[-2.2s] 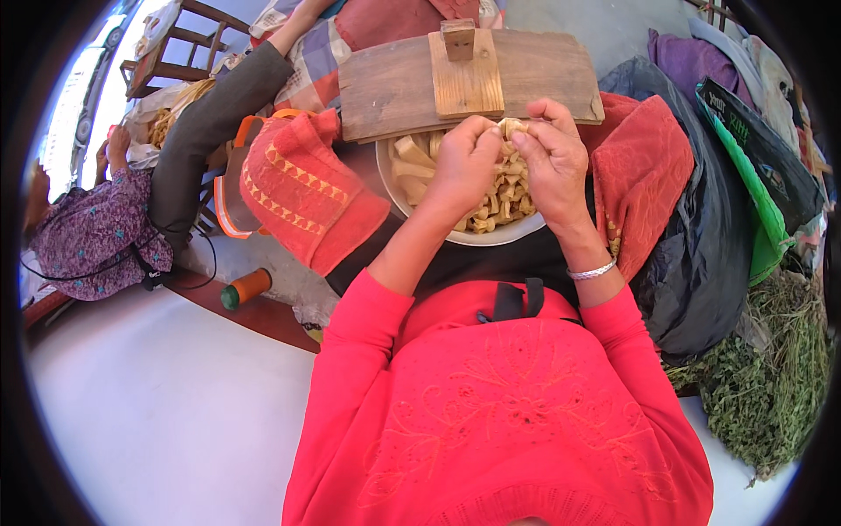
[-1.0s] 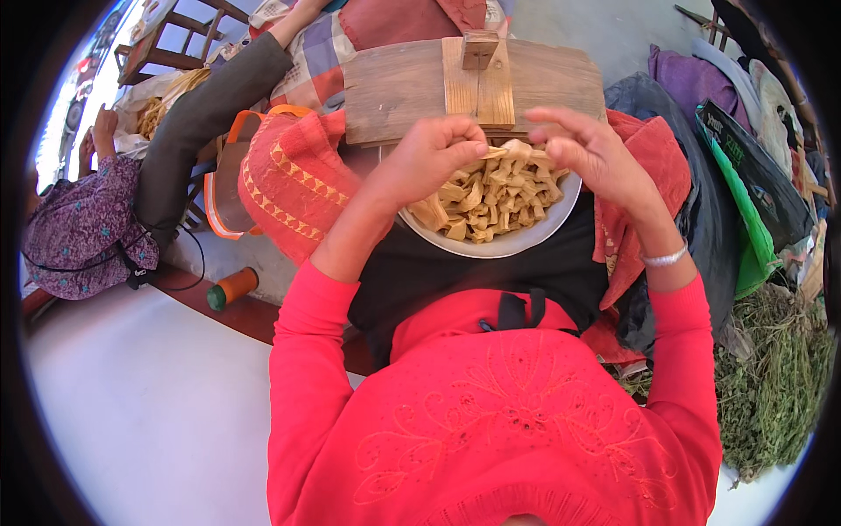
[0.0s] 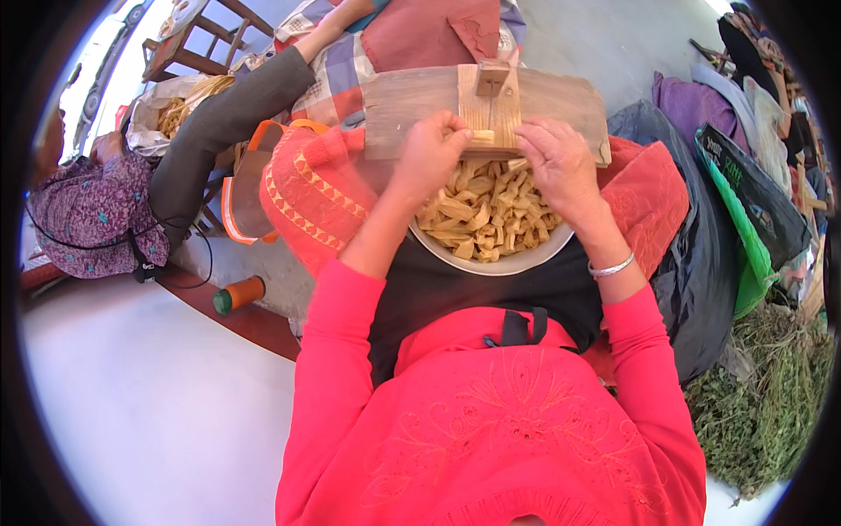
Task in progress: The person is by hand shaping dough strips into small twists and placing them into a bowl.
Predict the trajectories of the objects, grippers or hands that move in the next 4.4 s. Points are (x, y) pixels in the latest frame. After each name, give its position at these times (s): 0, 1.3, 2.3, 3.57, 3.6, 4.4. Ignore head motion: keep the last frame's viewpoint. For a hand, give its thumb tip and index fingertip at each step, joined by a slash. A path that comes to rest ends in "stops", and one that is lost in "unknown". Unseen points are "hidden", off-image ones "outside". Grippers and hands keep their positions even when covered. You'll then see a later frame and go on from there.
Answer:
long pale yellow dough strip: (481, 135) (527, 176) (520, 186) (521, 197) (522, 199) (534, 150)
left hand: (466, 131)/(461, 137) (507, 183)/(515, 168) (498, 197)/(497, 186) (505, 183)/(507, 200) (502, 193)/(502, 209) (533, 175)/(540, 166)
right hand: (521, 143)/(523, 133) (519, 175)/(511, 184) (542, 155)/(530, 138) (523, 149)/(537, 159) (532, 149)/(547, 161) (532, 151)/(528, 135)

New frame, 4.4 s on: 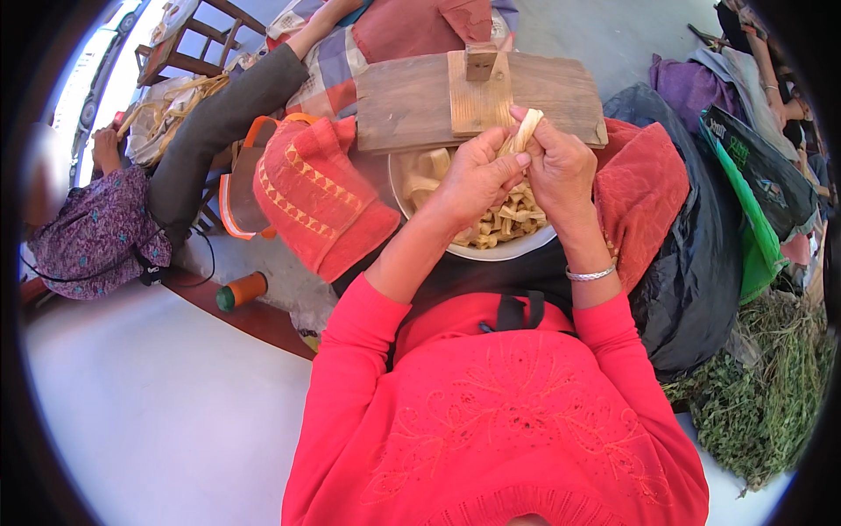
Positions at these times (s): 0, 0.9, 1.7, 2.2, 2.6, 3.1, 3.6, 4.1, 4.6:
long pale yellow dough strip: (524, 131) (521, 171) (478, 197) (514, 167) (482, 113) (461, 116) (528, 287) (515, 133) (516, 174)
left hand: (524, 156)/(531, 147) (525, 177)/(518, 158) (463, 191)/(461, 191) (496, 162)/(498, 155) (459, 115)/(460, 112) (446, 108)/(446, 116) (516, 271)/(503, 234) (520, 155)/(526, 151) (505, 186)/(509, 165)
right hand: (522, 132)/(517, 116) (520, 173)/(503, 165) (562, 168)/(555, 162) (531, 165)/(522, 165) (511, 107)/(505, 107) (511, 118)/(515, 112) (513, 265)/(519, 259) (516, 132)/(511, 113) (512, 171)/(497, 172)

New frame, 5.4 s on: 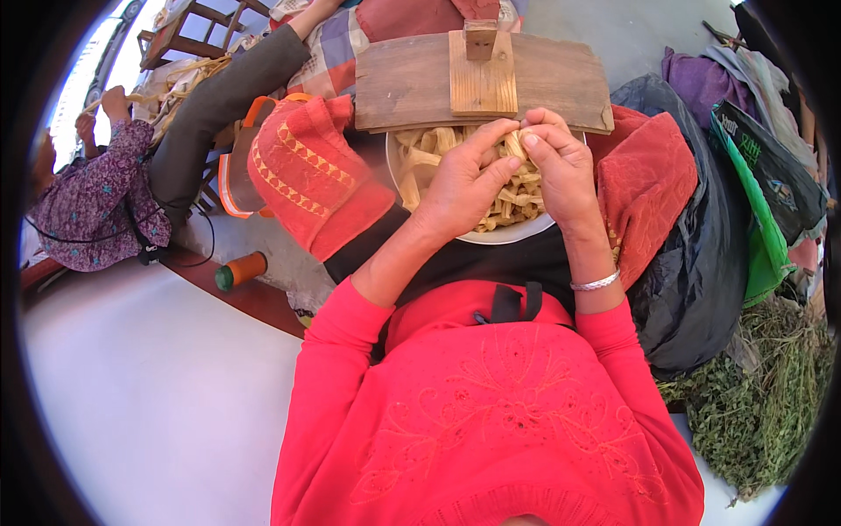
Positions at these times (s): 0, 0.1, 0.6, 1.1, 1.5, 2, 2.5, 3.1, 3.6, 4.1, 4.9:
long pale yellow dough strip: (514, 145) (517, 143) (507, 140) (501, 115) (482, 93) (427, 143) (422, 211) (517, 139) (521, 133) (495, 152) (479, 92)
left hand: (519, 159)/(518, 129) (515, 163)/(515, 135) (483, 156)/(483, 146) (479, 116)/(479, 113) (460, 86)/(463, 89) (493, 132)/(506, 148) (496, 412)/(489, 327) (504, 154)/(511, 133) (515, 146)/(510, 134) (473, 175)/(469, 174) (462, 85)/(461, 89)
right hand: (525, 138)/(519, 137) (523, 147)/(518, 147) (556, 134)/(555, 120) (527, 105)/(518, 101) (505, 87)/(503, 84) (491, 111)/(511, 123) (460, 357)/(473, 338) (513, 138)/(513, 139) (516, 148)/(516, 140) (555, 103)/(548, 90) (501, 84)/(502, 82)

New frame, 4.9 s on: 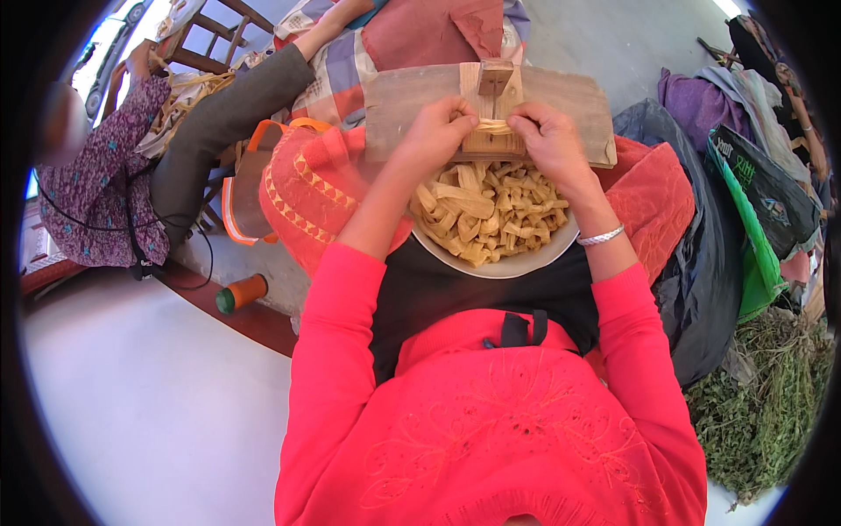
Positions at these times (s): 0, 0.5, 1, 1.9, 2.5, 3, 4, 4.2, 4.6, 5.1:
long pale yellow dough strip: (491, 126) (432, 192) (561, 462) (527, 188) (522, 181) (526, 153) (494, 122) (470, 120) (376, 200) (469, 276)
left hand: (475, 119)/(474, 123) (512, 178)/(517, 185) (603, 399)/(584, 341) (521, 198)/(527, 174) (491, 192)/(488, 189) (503, 153)/(502, 153) (475, 115)/(476, 120) (464, 111)/(461, 115) (210, 102)/(229, 110) (397, 208)/(404, 172)
right hand: (513, 119)/(514, 117) (504, 152)/(518, 159) (532, 397)/(525, 366) (525, 178)/(506, 184) (552, 172)/(547, 160) (537, 164)/(528, 158) (519, 120)/(515, 120) (523, 125)/(523, 119) (605, 500)/(571, 495) (579, 379)/(570, 334)

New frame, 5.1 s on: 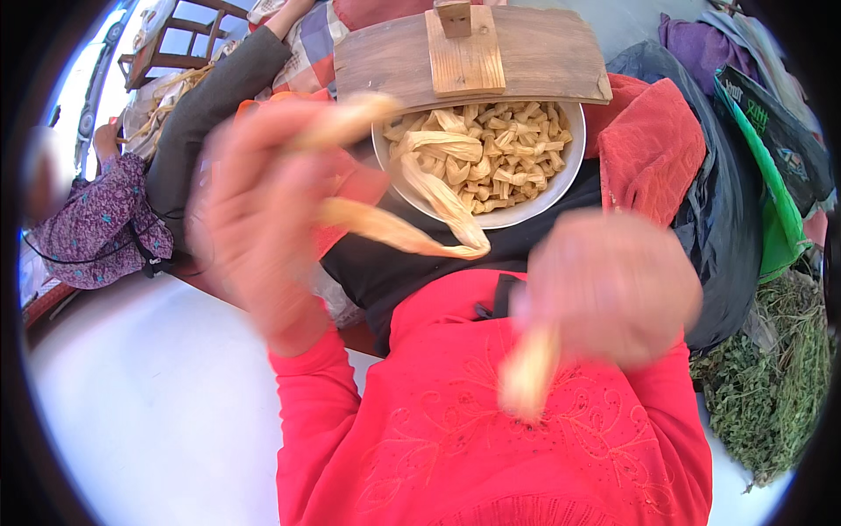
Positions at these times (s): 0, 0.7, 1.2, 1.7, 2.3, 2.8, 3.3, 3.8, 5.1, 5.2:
long pale yellow dough strip: (394, 230) (503, 231) (518, 106) (563, 208) (516, 131) (512, 127) (469, 69) (429, 77) (499, 111) (502, 117)
left hand: (298, 168)/(298, 129) (495, 125)/(500, 138) (517, 133)/(524, 125) (539, 218)/(550, 187) (507, 136)/(503, 145) (483, 148)/(479, 138) (443, 74)/(455, 77) (419, 68)/(416, 72) (491, 133)/(500, 122) (487, 140)/(494, 129)
right hand: (552, 353)/(531, 296) (497, 232)/(485, 238) (516, 104)/(510, 93) (561, 197)/(539, 194) (522, 139)/(521, 134) (534, 93)/(525, 83) (499, 63)/(496, 64) (513, 72)/(514, 67) (501, 105)/(498, 96) (502, 114)/(499, 108)

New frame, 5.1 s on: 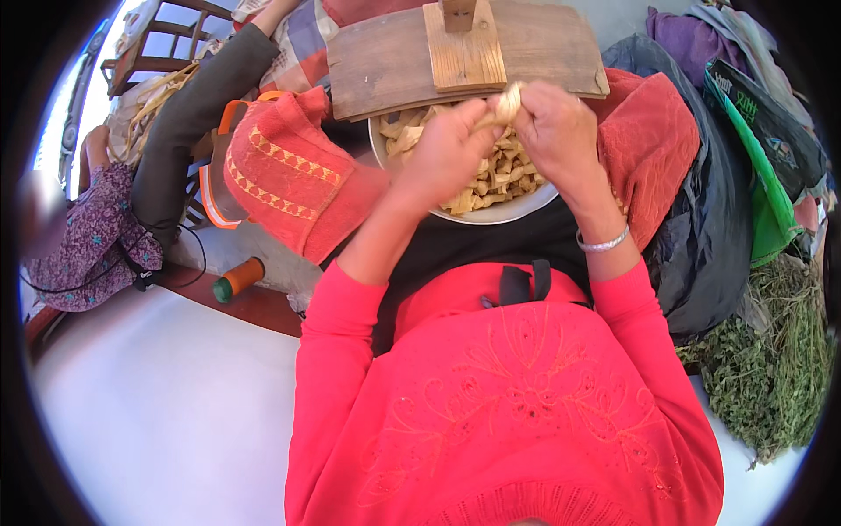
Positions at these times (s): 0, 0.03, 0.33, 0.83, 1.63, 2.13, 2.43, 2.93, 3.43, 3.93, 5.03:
long pale yellow dough strip: (506, 105) (508, 111) (506, 137) (497, 109) (496, 100) (472, 63) (475, 65) (444, 62) (479, 175) (495, 111) (506, 126)
left hand: (498, 127)/(506, 116) (493, 134)/(500, 123) (491, 148)/(501, 115) (488, 102)/(494, 98) (496, 105)/(486, 97) (452, 68)/(455, 68) (453, 70)/(456, 76) (427, 60)/(423, 65) (451, 154)/(441, 162) (501, 163)/(497, 111) (493, 132)/(499, 142)
right hand: (507, 99)/(503, 90) (508, 109)/(504, 102) (503, 131)/(489, 136) (506, 112)/(503, 108) (518, 89)/(508, 86) (498, 54)/(490, 50) (503, 54)/(498, 56) (510, 62)/(508, 58) (495, 149)/(509, 157) (494, 99)/(477, 70) (515, 132)/(511, 123)

